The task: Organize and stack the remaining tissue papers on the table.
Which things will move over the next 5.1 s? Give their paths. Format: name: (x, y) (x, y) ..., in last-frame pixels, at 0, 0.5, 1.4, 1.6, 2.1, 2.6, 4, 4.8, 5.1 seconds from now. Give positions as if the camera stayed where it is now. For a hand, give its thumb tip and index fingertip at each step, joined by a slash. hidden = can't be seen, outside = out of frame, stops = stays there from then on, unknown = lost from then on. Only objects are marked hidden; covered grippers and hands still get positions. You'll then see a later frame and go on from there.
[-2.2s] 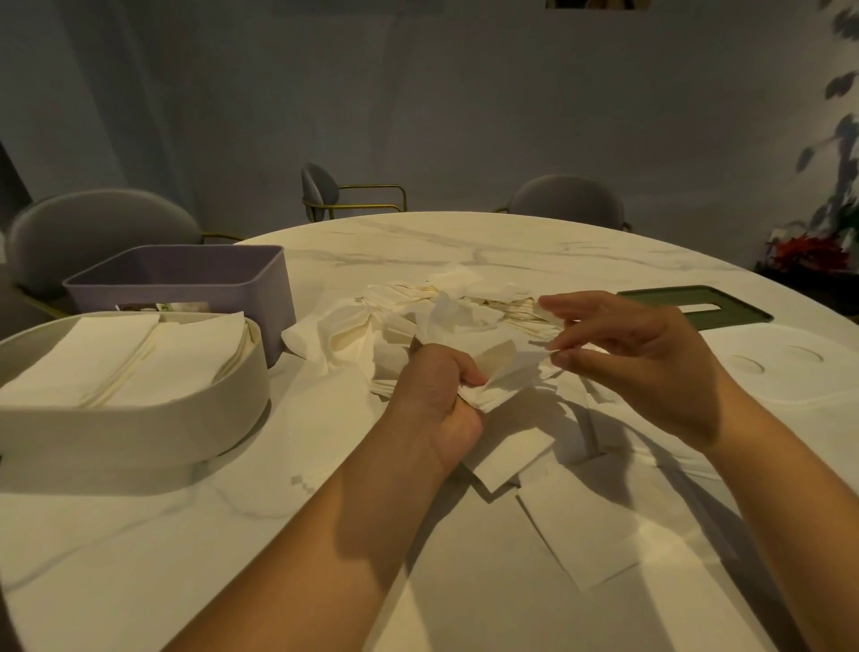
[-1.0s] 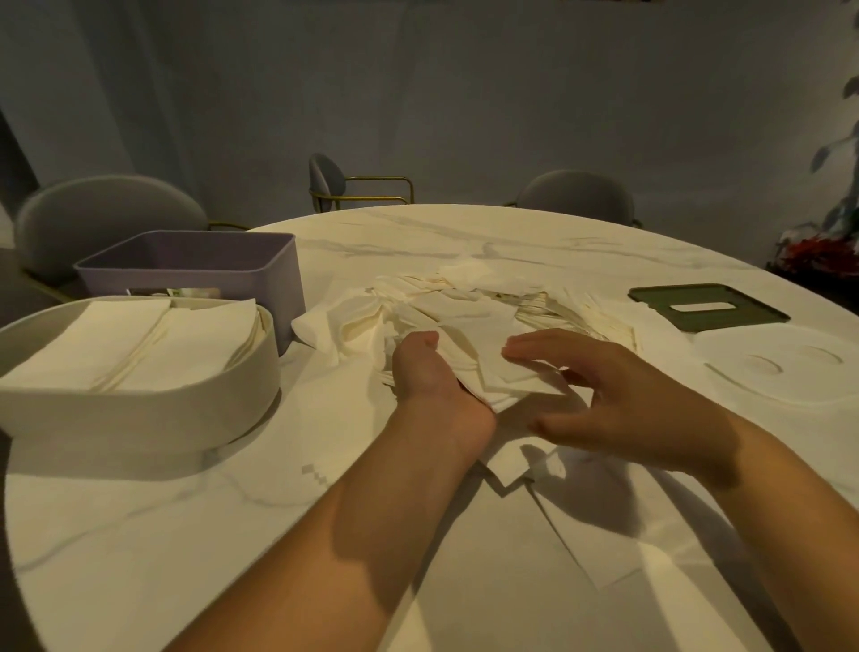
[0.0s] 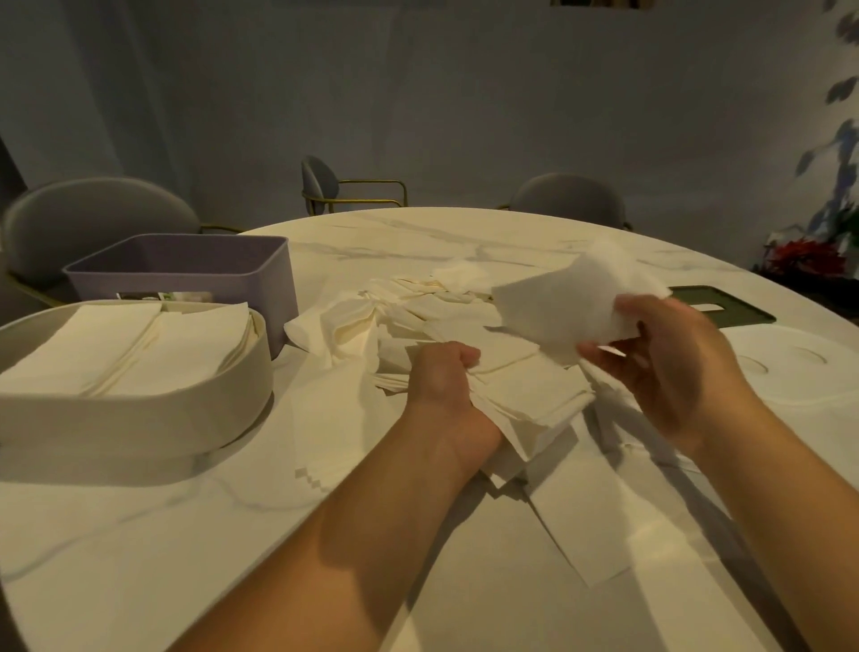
stack of white tissues: (530, 401) (546, 422) (498, 368) (490, 358) (480, 348) (457, 357) (470, 351) (513, 397) (502, 393)
folded white tissue: (577, 298) (537, 352) (493, 352) (483, 343) (472, 334) (452, 351) (464, 340) hidden hidden
left hand: (496, 355)/(502, 342) (503, 347)/(555, 340) (467, 347)/(469, 336) (457, 337)/(458, 323) (438, 316)/(448, 308) (416, 324)/(427, 308) (442, 324)/(447, 312) (488, 350)/(503, 338) (479, 336)/(514, 332)
right hand: (611, 295)/(627, 289) (546, 362)/(513, 336) (531, 345)/(529, 304) (522, 355)/(514, 349) (536, 344)/(516, 327) (552, 339)/(548, 336) (507, 385)/(505, 345) (549, 321)/(534, 316) (514, 356)/(483, 349)

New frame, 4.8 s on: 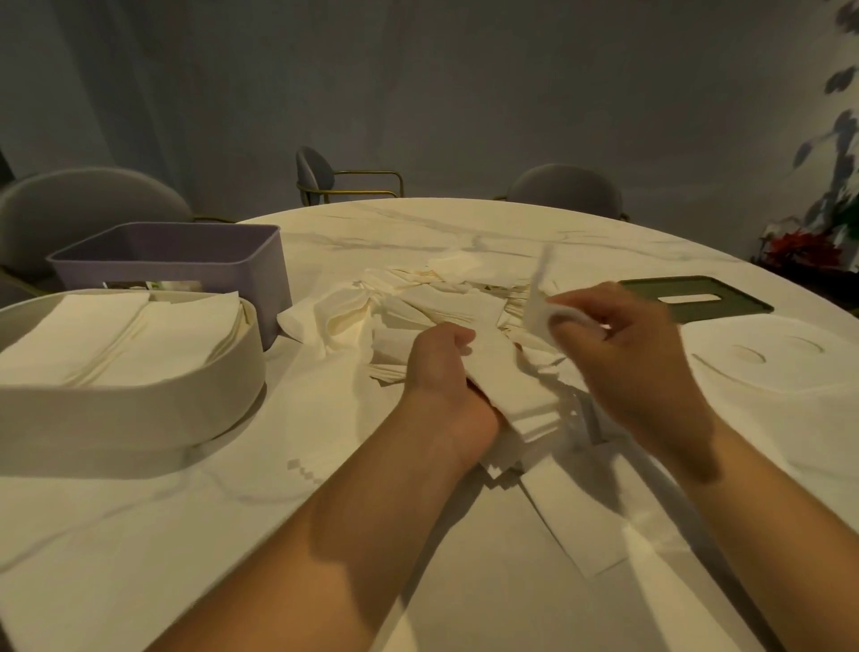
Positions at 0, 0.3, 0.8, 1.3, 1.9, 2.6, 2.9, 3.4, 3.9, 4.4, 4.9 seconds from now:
stack of white tissues: (510, 387) (499, 383) (464, 341) (462, 337) (460, 341) (459, 338) (461, 342) (465, 344) (465, 344) (475, 341) (511, 368)
fanned bunch of white tissues: hidden hidden (586, 311) (586, 311) (566, 309) (541, 317) (536, 320) (538, 317) (595, 272) (607, 288) (539, 315)
left hand: (485, 339)/(500, 327) (475, 325)/(512, 321) (435, 280)/(479, 281) (418, 275)/(488, 290) (408, 288)/(494, 308) (413, 284)/(493, 305) (416, 287)/(491, 309) (425, 287)/(495, 310) (429, 280)/(501, 308) (435, 277)/(508, 301) (455, 272)/(544, 290)
right hand: (547, 309)/(532, 304) (511, 345)/(480, 339) (495, 385)/(461, 322) (473, 350)/(458, 312) (585, 329)/(579, 324) (554, 340)/(553, 310) (554, 353)/(549, 298) (555, 337)/(550, 298) (601, 271)/(599, 272) (609, 277)/(611, 299) (530, 320)/(534, 283)

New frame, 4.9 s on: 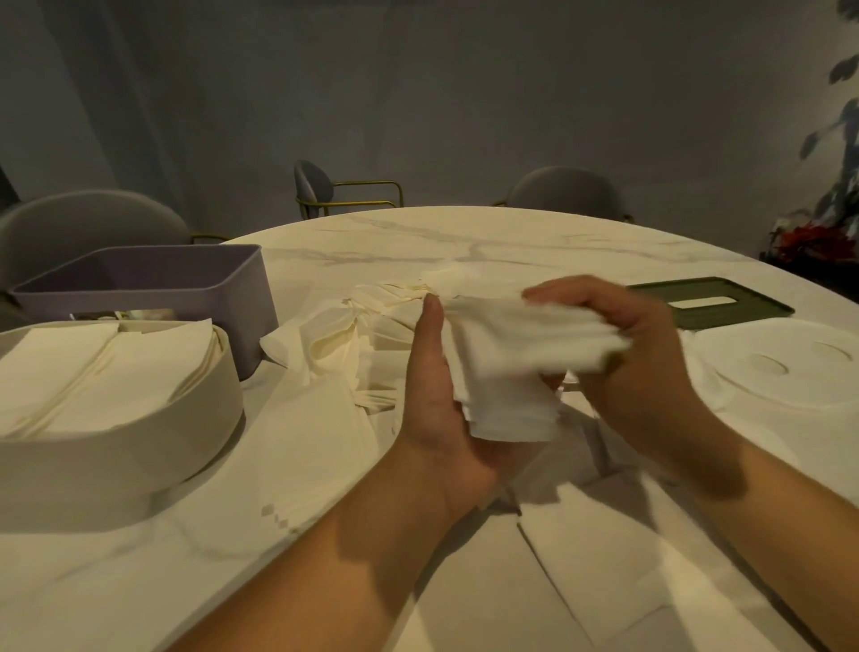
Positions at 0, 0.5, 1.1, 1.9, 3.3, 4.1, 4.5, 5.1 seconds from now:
stack of white tissues: (505, 397) (468, 365) (469, 365) (478, 363) (428, 556) (440, 545) (429, 516) (442, 536)
fanned bunch of white tissues: (534, 336) (469, 351) (469, 349) hidden hidden hidden hidden hidden
left hand: (439, 292)/(538, 308) (433, 299)/(495, 307) (427, 295)/(490, 307) (456, 323)/(497, 326) (387, 471)/(361, 464) (410, 530)/(392, 454) (388, 512)/(321, 396) (435, 522)/(374, 387)
right hand: (526, 340)/(527, 302) (504, 377)/(471, 327) (498, 354)/(470, 336) (536, 341)/(543, 311) (456, 489)/(460, 438) (499, 445)/(498, 456) (465, 505)/(505, 385) (476, 467)/(503, 386)

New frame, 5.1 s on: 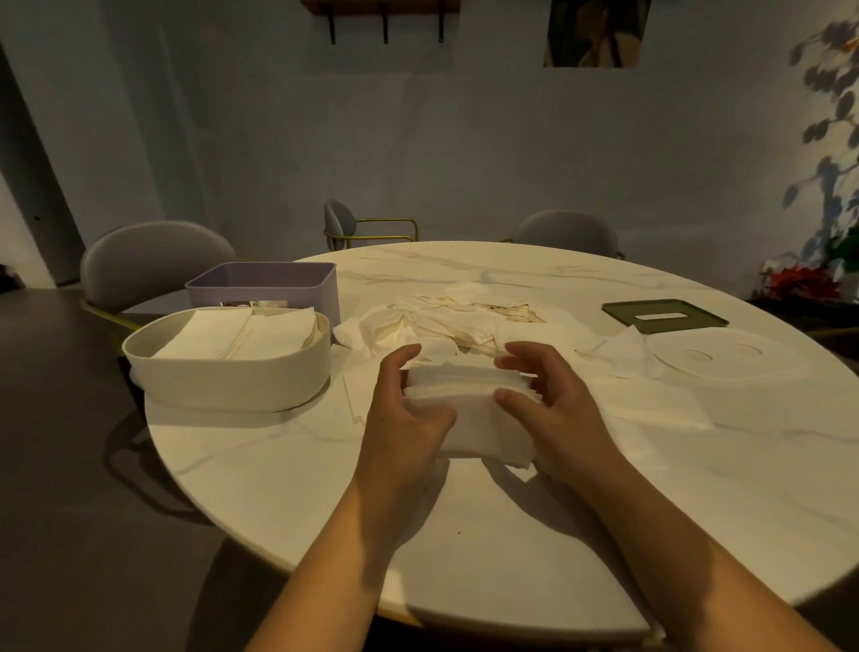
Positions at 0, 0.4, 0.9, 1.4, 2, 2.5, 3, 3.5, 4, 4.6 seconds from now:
left hand: (466, 404)/(434, 333) (466, 396)/(438, 337) (468, 368)/(428, 328) (463, 408)/(422, 330) (436, 353)/(448, 352) (432, 363)/(418, 341) (463, 416)/(436, 340) (467, 426)/(432, 327) (473, 420)/(439, 331) (482, 415)/(449, 339)
right hand: (488, 380)/(504, 335) (505, 367)/(499, 363) (518, 373)/(517, 372) (478, 399)/(503, 339) (486, 396)/(501, 339) (490, 397)/(502, 346) (496, 399)/(504, 338) (480, 416)/(487, 346) (479, 412)/(494, 342) (482, 419)/(504, 337)

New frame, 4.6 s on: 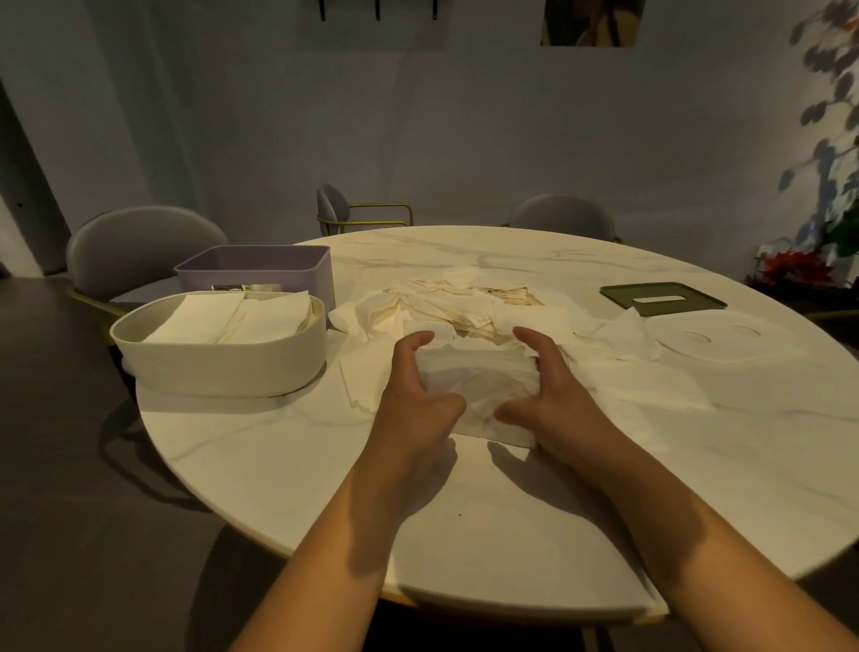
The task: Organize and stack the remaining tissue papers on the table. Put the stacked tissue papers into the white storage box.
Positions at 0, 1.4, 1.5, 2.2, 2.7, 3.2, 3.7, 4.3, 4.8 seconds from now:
stack of white tissues: (478, 393) (253, 262) (252, 276) (258, 314) (260, 320) (268, 314) stops
small stack of white tissues: hidden hidden hidden hidden hidden hidden hidden (506, 330) (554, 306)
left hand: (482, 397)/(448, 320) (244, 267)/(259, 253) (247, 275)/(252, 259) (256, 296)/(263, 265) (265, 341)/(279, 316) (314, 276)/(327, 257) (454, 326)/(452, 318) (473, 318)/(470, 302) (479, 302)/(471, 267)
right hand: (482, 401)/(504, 319) (267, 267)/(275, 272) (266, 274)/(282, 281) (268, 288)/(286, 269) (258, 343)/(280, 318) (311, 264)/(320, 250) (486, 334)/(485, 328) (511, 336)/(503, 350) (556, 306)/(569, 291)

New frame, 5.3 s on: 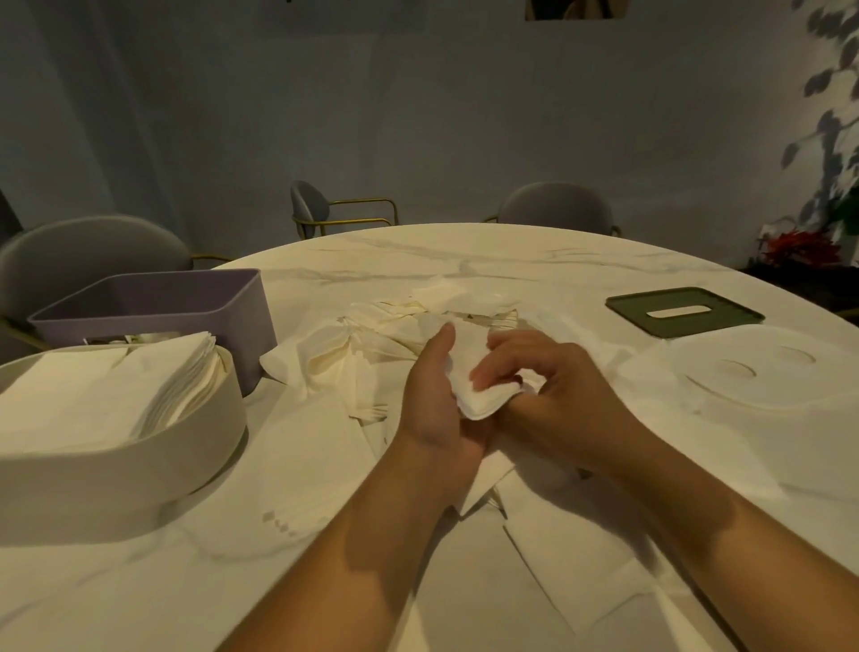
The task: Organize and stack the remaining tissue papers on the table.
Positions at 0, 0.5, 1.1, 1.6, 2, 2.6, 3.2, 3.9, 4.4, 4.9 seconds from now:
small stack of white tissues: (475, 368) (453, 378) (459, 382) (464, 379) (471, 383) (455, 401) (493, 412) (459, 402) stops
loose folded white tissues: hidden (549, 359) (545, 323) (560, 312) (496, 315) (504, 336) (504, 304) (448, 368) (454, 366) (456, 364)
folded white tissue: hidden hidden hidden hidden hidden hidden hidden (580, 438) (597, 371) (552, 381)
left hand: (457, 322)/(507, 329) (444, 331)/(476, 344) (448, 332)/(475, 349) (454, 327)/(483, 348) (471, 311)/(472, 325) (431, 347)/(463, 334) (473, 321)/(520, 332) (438, 346)/(468, 337) (441, 342)/(469, 345) (449, 354)/(468, 349)
right hand: (489, 399)/(468, 387) (543, 375)/(533, 360) (577, 325)/(568, 316) (565, 318)/(588, 301) (500, 341)/(511, 287) (525, 321)/(517, 338) (520, 307)/(518, 291) (540, 423)/(531, 407) (573, 332)/(578, 334) (600, 344)/(551, 341)

